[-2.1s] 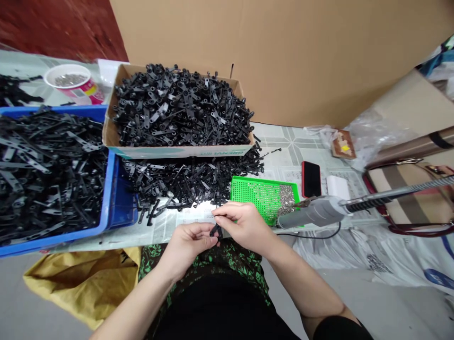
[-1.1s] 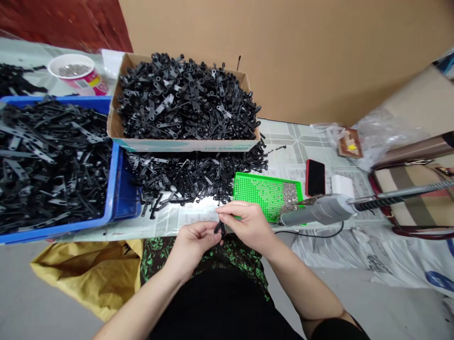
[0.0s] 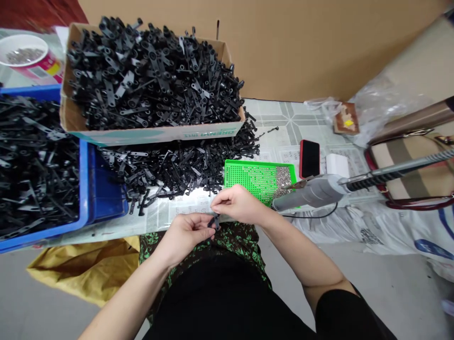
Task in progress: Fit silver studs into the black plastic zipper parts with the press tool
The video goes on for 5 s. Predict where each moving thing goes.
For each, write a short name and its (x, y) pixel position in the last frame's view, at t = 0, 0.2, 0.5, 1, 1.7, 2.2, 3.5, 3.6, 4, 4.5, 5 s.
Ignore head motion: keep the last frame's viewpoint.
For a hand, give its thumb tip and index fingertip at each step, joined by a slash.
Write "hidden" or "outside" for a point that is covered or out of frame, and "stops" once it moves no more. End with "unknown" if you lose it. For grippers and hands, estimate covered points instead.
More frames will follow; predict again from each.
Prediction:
grey electric press tool: (314, 194) (314, 194) (314, 194) (312, 190) (322, 171) (319, 177) (318, 189) (320, 189) (319, 189) (313, 193) (316, 164)
black plastic zipper part assembly: (215, 223) (212, 226) (214, 225) (243, 215) (252, 208) (251, 209) (251, 209) (251, 209) (251, 209) (249, 209) (251, 206)
left hand: (220, 230)/(218, 223) (218, 227)/(217, 218) (222, 224)/(220, 220) (248, 216)/(244, 217) (258, 206)/(251, 207) (256, 206)/(252, 209) (253, 206)/(252, 215) (252, 206)/(252, 215) (252, 206)/(252, 216) (253, 206)/(251, 212) (257, 202)/(252, 210)
right hand: (214, 208)/(211, 214) (213, 205)/(210, 213) (214, 202)/(210, 211) (281, 211)/(279, 184) (300, 179)/(289, 167) (291, 180)/(288, 170) (292, 199)/(278, 180) (294, 199)/(279, 180) (292, 201)/(278, 181) (287, 203)/(270, 180) (288, 168)/(282, 158)

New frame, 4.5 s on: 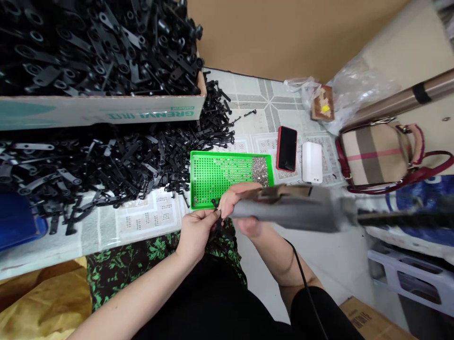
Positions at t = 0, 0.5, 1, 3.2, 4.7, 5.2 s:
grey electric press tool: (292, 208) (296, 161) (305, 171) (314, 193) (297, 186) (297, 206)
right hand: (258, 220)/(239, 184) (263, 166)/(256, 151) (271, 178)/(265, 162) (280, 187)/(264, 170) (263, 204)/(247, 180) (255, 220)/(243, 190)

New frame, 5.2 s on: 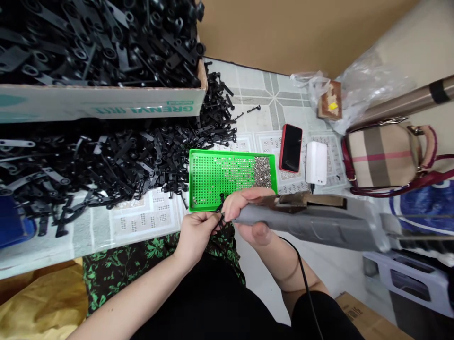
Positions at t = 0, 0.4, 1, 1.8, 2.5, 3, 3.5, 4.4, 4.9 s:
grey electric press tool: (312, 225) (310, 205) (308, 166) (301, 170) (323, 206) (316, 211) (316, 217) (276, 234) (282, 224)
black plastic zipper part assembly: (222, 213) (223, 212) (224, 207) (221, 205) (222, 208) (221, 208) (221, 208) (174, 236) outside
left hand: (223, 213)/(222, 225) (223, 212)/(222, 222) (230, 219)/(221, 214) (228, 215)/(221, 216) (225, 214)/(224, 220) (225, 214)/(224, 220) (225, 214)/(223, 222) (169, 252)/(179, 249) outside
right hand: (260, 233)/(247, 198) (282, 213)/(260, 177) (276, 169)/(270, 156) (263, 175)/(261, 158) (282, 224)/(263, 192) (276, 225)/(257, 194) (274, 228)/(257, 196) (275, 251)/(279, 211) unknown

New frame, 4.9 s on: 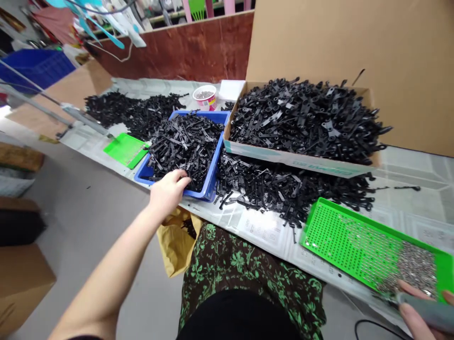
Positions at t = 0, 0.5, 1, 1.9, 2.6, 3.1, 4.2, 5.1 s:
black plastic zipper part assembly: hidden hidden (230, 207) (256, 219) (275, 228) (272, 231) (288, 221) (304, 226)
left hand: (182, 183)/(190, 183) (173, 177)/(182, 175) (235, 212)/(233, 211) (263, 220)/(260, 223) (277, 237)/(278, 242) (278, 239)/(279, 242) (299, 225)/(291, 215) (309, 238)/(305, 227)

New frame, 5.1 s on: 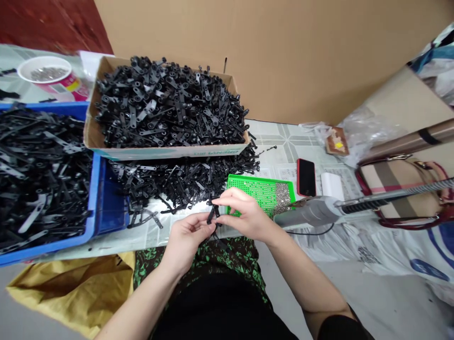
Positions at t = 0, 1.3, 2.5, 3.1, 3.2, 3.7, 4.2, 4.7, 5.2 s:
grey electric press tool: (311, 213) (314, 215) (321, 204) (324, 205) (323, 206) (322, 211) (325, 215) (328, 218) (327, 213)
black plastic zipper part assembly: (214, 216) (250, 228) stops
left hand: (219, 226)/(216, 215) (259, 224)/(253, 229) (259, 220)/(256, 228) (257, 220)/(256, 231) stops
right hand: (216, 220)/(211, 204) (287, 223)/(288, 194) (298, 197)/(300, 191) (301, 209)/(288, 195) (298, 209)/(286, 194) (295, 214)/(284, 196) (296, 218)/(285, 198) (300, 220)/(289, 199) (298, 216)/(286, 198)

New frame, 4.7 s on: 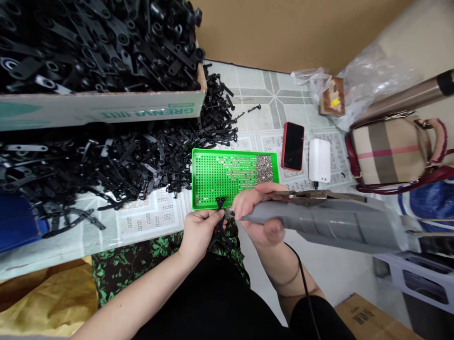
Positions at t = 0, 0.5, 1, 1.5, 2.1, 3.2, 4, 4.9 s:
grey electric press tool: (323, 222) (321, 210) (319, 217) (306, 217) (313, 168) (325, 180) (321, 201) (319, 170)
black plastic zipper part assembly: (221, 216) (221, 216) (221, 216) (220, 217) (221, 207) stops
left hand: (226, 209)/(225, 225) (225, 209)/(225, 224) (225, 209)/(225, 223) (225, 210)/(223, 225) (226, 203)/(222, 214) (222, 204)/(221, 218) stops
right hand: (279, 228)/(264, 190) (277, 218)/(261, 186) (278, 225)/(264, 191) (247, 232)/(234, 192) (282, 170)/(275, 158) (293, 180)/(287, 163) (274, 212)/(261, 185) (284, 171)/(278, 158)

